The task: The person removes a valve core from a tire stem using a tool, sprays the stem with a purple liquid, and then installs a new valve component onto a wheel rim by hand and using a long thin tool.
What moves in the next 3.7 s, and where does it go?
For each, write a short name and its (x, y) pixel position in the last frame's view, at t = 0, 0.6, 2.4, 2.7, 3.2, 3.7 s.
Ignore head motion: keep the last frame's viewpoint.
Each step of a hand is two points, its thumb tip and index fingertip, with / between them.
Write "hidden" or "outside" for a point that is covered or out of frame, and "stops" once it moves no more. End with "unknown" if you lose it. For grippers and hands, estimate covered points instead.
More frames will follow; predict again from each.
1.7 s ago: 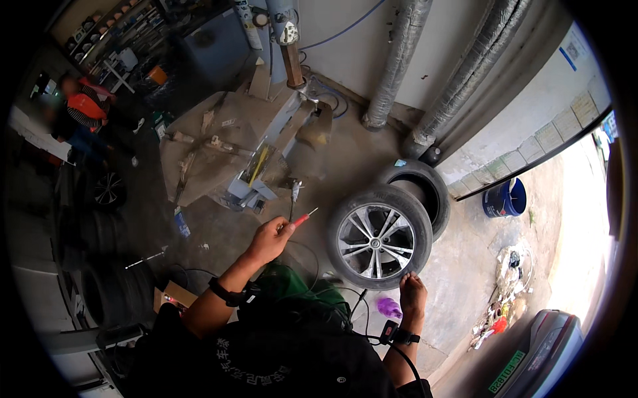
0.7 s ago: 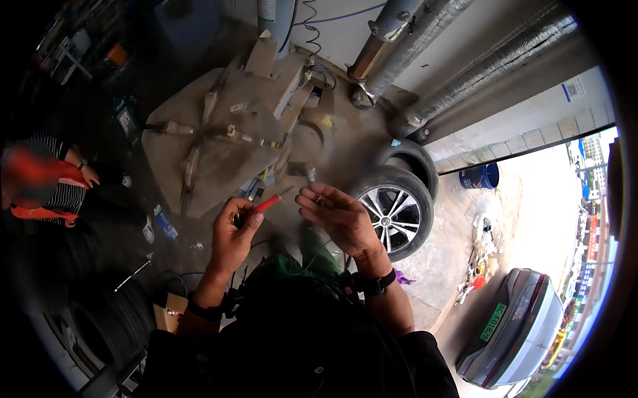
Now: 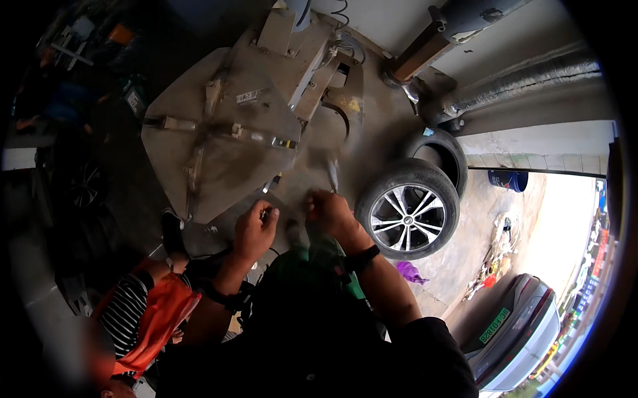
small dark valve stem assembly: (265, 215) hidden (271, 233) (286, 265) (316, 321) (354, 314)
left hand: (275, 209)/(269, 210) (239, 175)/(236, 181) (275, 241)/(276, 217) (289, 295)/(295, 277) (319, 322)/(318, 315) (354, 318)/(349, 311)
right hand: (313, 193)/(308, 196) (294, 172)/(291, 170) (321, 229)/(319, 228) (303, 293)/(308, 284) (333, 322)/(333, 318) (368, 315)/(370, 312)

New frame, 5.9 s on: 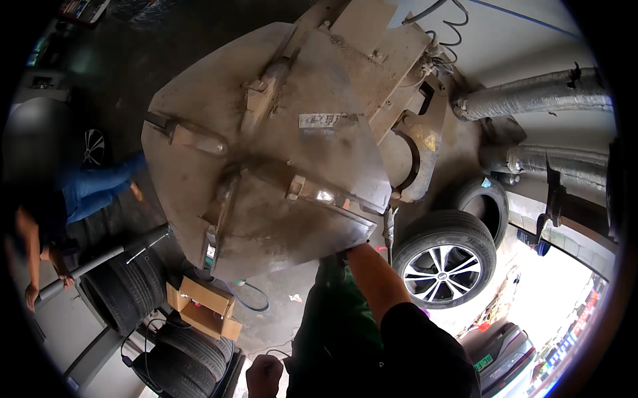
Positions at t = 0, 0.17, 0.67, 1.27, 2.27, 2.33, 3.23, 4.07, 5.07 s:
long chrome socket wrench: hidden hidden hidden hidden hidden hidden (296, 344) (104, 356) (23, 220)
small dark valve stem assembly: hidden hidden hidden hidden hidden hidden (244, 395) (121, 372) hidden
left hand: (276, 363)/(277, 361) (283, 356)/(284, 354) (291, 354)/(292, 351) (293, 351)/(294, 348) (307, 355)/(307, 352) (311, 356)/(310, 354) outside/(240, 388) (124, 376)/(119, 372) (38, 238)/(40, 235)
right hand: (336, 209)/(331, 207) (336, 208)/(331, 206) (339, 204)/(335, 202) (343, 195)/(340, 191) (353, 186)/(352, 181) (356, 185)/(354, 180) (267, 336)/(290, 344) (112, 367)/(120, 365) (22, 217)/(26, 224)

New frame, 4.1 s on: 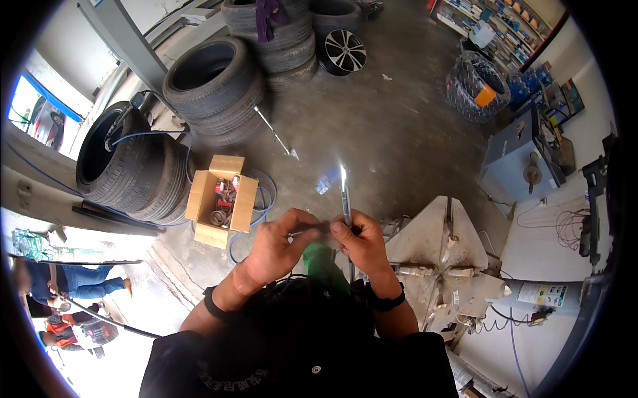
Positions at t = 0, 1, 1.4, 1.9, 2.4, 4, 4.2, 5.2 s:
long chrome socket wrench: (347, 211) (384, 26) (377, 10) (350, 2) (330, 37) (382, 48) (371, 43) (344, 59)
bare black and silver alloy rim: (344, 52) (344, 52) (344, 52) (344, 52) (342, 53) (340, 25) (322, 20) (273, 72)
left hand: (316, 235)/(314, 223) (356, 39)/(354, 40) (371, 16)/(371, 17) (352, 3)/(351, 6) (337, 33)/(336, 38) (381, 43)/(384, 48) (370, 38)/(373, 42) (339, 52)/(335, 55)
right hand: (334, 223)/(334, 230) (382, 20)/(380, 29) (370, 8)/(371, 13) (352, 1)/(349, 6) (343, 35)/(344, 37) (358, 3)/(349, 4) outside (275, 22)/(263, 36)

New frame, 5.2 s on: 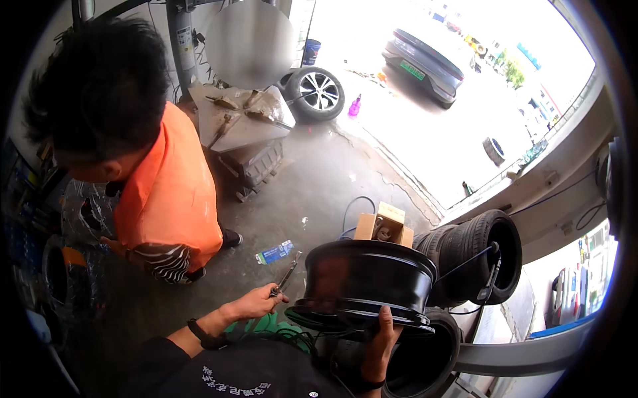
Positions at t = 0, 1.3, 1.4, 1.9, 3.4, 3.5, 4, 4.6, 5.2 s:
long chrome socket wrench: (279, 286) (241, 121) (234, 122) (217, 123) (203, 112) (204, 112) (202, 111) (194, 92) (232, 90)
bare black and silver alloy rim: (364, 287) (272, 84) (265, 85) (252, 90) (253, 109) (254, 111) (252, 109) (250, 93) (250, 93)
left hand: (283, 296)/(286, 299) (247, 127)/(245, 127) (240, 129)/(239, 128) (221, 127)/(221, 127) (208, 109)/(208, 113) (208, 109)/(208, 113) (206, 109)/(207, 113) (197, 91)/(198, 97) (234, 89)/(234, 97)
right hand: (387, 309)/(394, 297) (305, 48)/(295, 58) (293, 49)/(285, 59) (269, 54)/(264, 68) (231, 70)/(239, 81) (231, 72)/(240, 83) (245, 69)/(250, 78) (268, 75)/(267, 81) (238, 89)/(240, 91)

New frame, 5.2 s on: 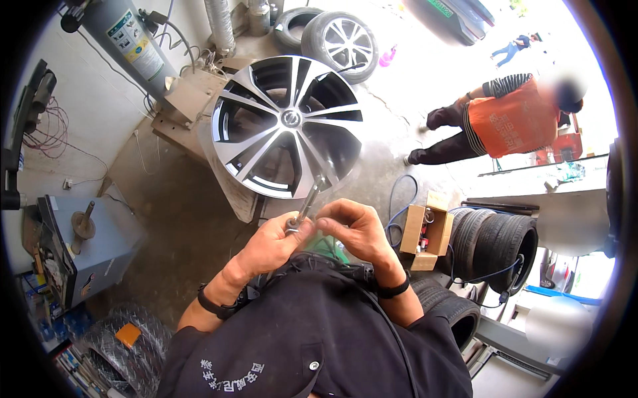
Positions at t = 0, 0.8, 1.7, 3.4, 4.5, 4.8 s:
long chrome socket wrench: (302, 214) (353, 211) (345, 218) (347, 230) (446, 153) (446, 108)
small dark valve stem assembly: hidden hidden (379, 215) (380, 235) hidden hidden
left hand: (311, 224)/(313, 234) (367, 218)/(369, 216) (371, 224)/(364, 222) (367, 221)/(359, 233) (455, 155)/(451, 159) (455, 112)/(452, 114)
right hand: (321, 222)/(320, 217) (407, 172)/(396, 178) (392, 206)/(387, 207) (392, 234)/(385, 230) (458, 153)/(450, 157) (460, 109)/(455, 112)

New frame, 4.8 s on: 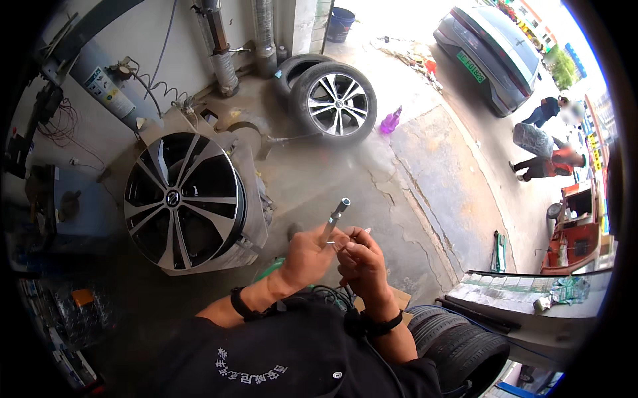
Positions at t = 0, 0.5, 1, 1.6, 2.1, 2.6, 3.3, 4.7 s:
long chrome socket wrench: (330, 229) (313, 148) (283, 127) (278, 122) (271, 124) (266, 170) (280, 175) (230, 155)
left hand: (343, 237)/(341, 239) (336, 133)/(337, 143) (306, 85)/(311, 94) (294, 81)/(295, 86) (270, 100)/(273, 104) (276, 151)/(277, 149) (282, 159)/(286, 158) (242, 136)/(236, 138)
right hand: (351, 234)/(344, 238) (347, 135)/(338, 141) (326, 83)/(320, 86) (299, 77)/(304, 82) (267, 77)/(271, 84) (257, 139)/(257, 142) (257, 179)/(253, 178) (236, 127)/(233, 132)

